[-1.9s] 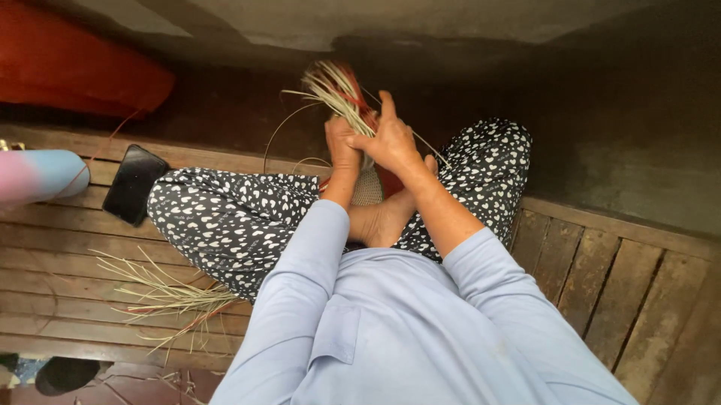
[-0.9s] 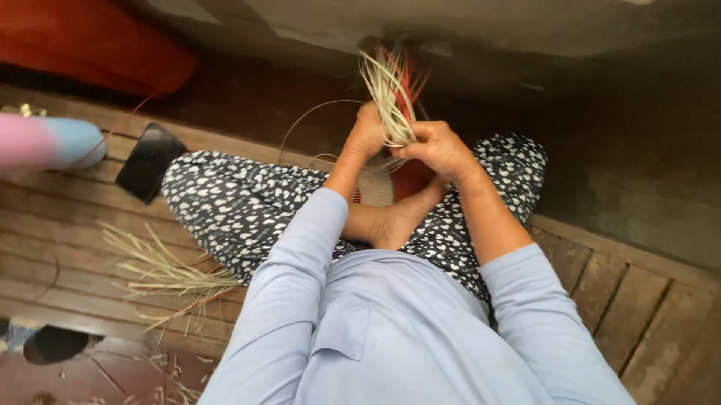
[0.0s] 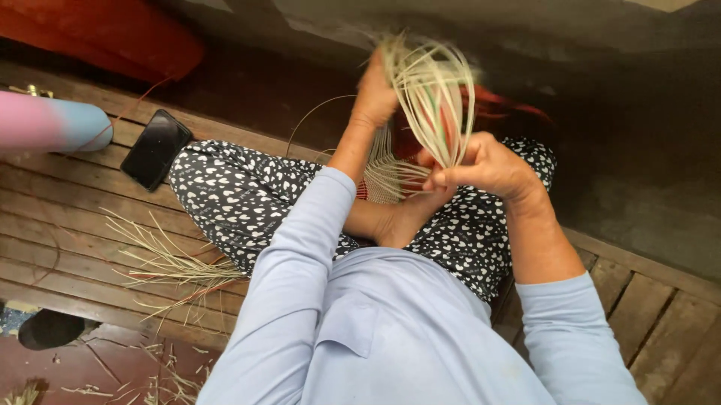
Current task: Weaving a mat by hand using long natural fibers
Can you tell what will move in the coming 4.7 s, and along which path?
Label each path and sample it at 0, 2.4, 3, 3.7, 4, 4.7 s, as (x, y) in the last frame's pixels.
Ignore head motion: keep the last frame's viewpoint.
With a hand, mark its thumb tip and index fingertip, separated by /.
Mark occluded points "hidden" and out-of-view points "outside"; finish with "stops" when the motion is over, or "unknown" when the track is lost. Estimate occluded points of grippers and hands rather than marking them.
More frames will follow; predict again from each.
left hand: (396, 91)/(384, 50) (213, 20)/(190, 17) (364, 162)/(358, 161) (384, 136)/(381, 121) (427, 164)/(422, 136) (433, 187)/(435, 160)
right hand: (435, 181)/(422, 163) (658, 248)/(715, 269) (428, 128)/(425, 128) (410, 127)/(411, 117) (405, 125)/(406, 114) (503, 96)/(504, 101)

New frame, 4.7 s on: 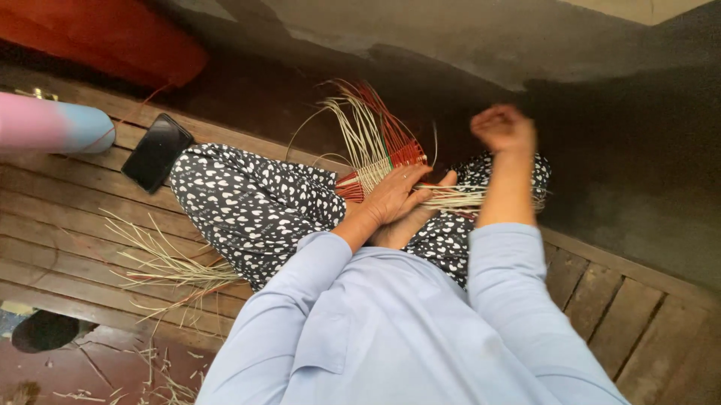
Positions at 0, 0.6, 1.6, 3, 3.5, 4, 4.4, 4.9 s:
red and cream woven mat with long loose fibers: (377, 169) (380, 171) (395, 181) (394, 176) (390, 177) (388, 175) (381, 178) (385, 189)
left hand: (430, 193)/(432, 167) (447, 233)/(445, 193) (408, 150)/(418, 142) (392, 128)/(383, 130) (415, 145)/(408, 140) (398, 137)/(391, 135) (411, 145)/(398, 137) (407, 138)/(399, 138)
right hand: (498, 105)/(500, 110) (408, 122)/(405, 131) (415, 129)/(418, 143) (402, 124)/(401, 130) (552, 46)/(541, 63) (398, 134)/(402, 144) (507, 88)/(501, 91) (353, 131)/(344, 134)

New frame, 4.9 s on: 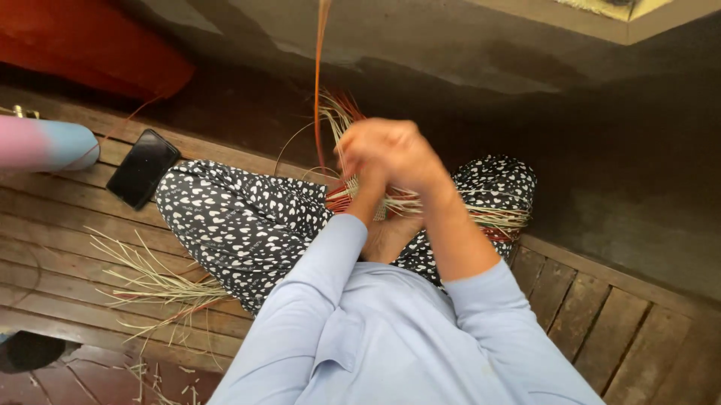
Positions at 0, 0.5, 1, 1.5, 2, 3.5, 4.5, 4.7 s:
red and cream woven mat with long loose fibers: (381, 200) (385, 187) (382, 205) (369, 180) stops
left hand: (401, 147)/(393, 147) (387, 142)/(380, 141) (391, 161)/(381, 159) (331, 175)/(332, 176) (328, 179)/(328, 177) (305, 197)/(308, 189) (159, 181)/(156, 182) (344, 156)/(333, 149)
right hand: (348, 145)/(338, 149) (408, 121)/(397, 130) (336, 182)/(336, 178) (399, 139)/(399, 138) (381, 138)/(379, 131) (401, 141)/(400, 141) stops

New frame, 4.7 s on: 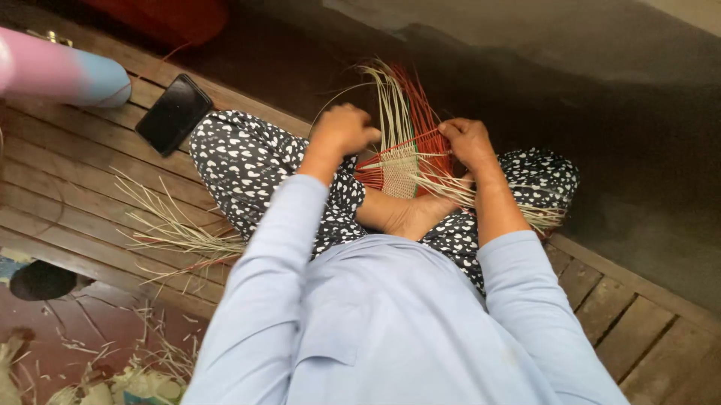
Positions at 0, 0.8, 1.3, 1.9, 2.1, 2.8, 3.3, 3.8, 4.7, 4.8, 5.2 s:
left hand: (377, 132)/(365, 124) (305, 6)/(307, 21) (344, 112)/(335, 109) (376, 149)/(373, 142) (369, 150)/(368, 142) (375, 150)/(371, 144) (364, 146)/(360, 143) (362, 147)/(361, 144) (375, 143)/(365, 140) (378, 139)/(367, 135) (369, 154)/(365, 150)
right hand: (440, 125)/(439, 125) (442, 126)/(439, 127) (453, 158)/(454, 141) (291, 41)/outside (404, 90)/(411, 75) (416, 159)/(415, 140) (378, 159)/(381, 151) (379, 165)/(384, 158) (382, 157)/(389, 151) (382, 157)/(387, 153) (383, 146)/(389, 141)

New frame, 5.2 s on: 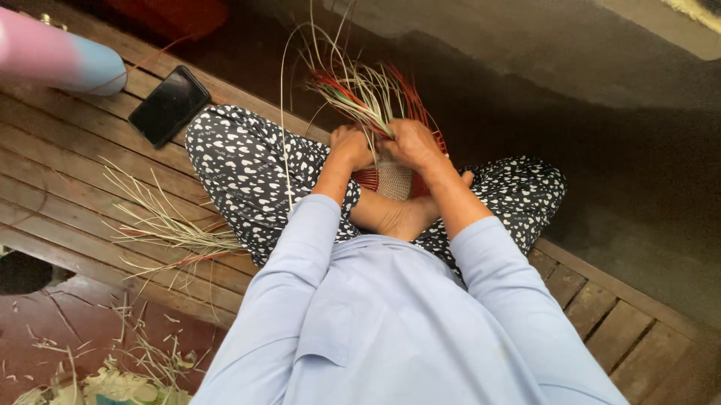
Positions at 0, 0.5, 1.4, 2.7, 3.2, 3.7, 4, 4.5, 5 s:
left hand: (369, 153)/(364, 149) (371, 146)/(365, 139) (375, 152)/(372, 138) (373, 147)/(370, 144) (383, 150)/(374, 144) (385, 153)/(379, 143) (376, 153)/(374, 143) (383, 154)/(381, 150) (391, 155)/(384, 154)
right hand: (383, 145)/(389, 140) (382, 158)/(387, 154) (386, 155)/(389, 148) (388, 156)/(393, 150) (387, 141)/(394, 138) (390, 138)/(390, 133) (388, 151)/(393, 145) (395, 144)/(404, 142) (399, 144)/(405, 139)

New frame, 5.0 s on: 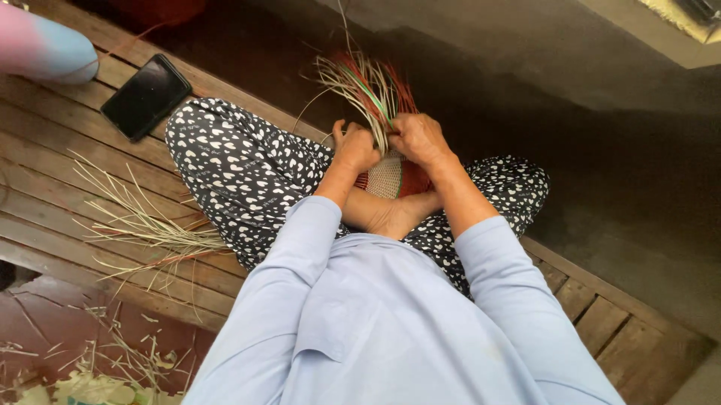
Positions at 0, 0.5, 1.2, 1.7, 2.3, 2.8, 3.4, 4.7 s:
right hand: (386, 139)/(392, 133) (393, 152)/(399, 144) (393, 138)/(395, 132) (396, 153)/(405, 146) (394, 149)/(400, 144) (395, 150)/(400, 146) (393, 134)/(397, 131) (404, 153)/(408, 150)

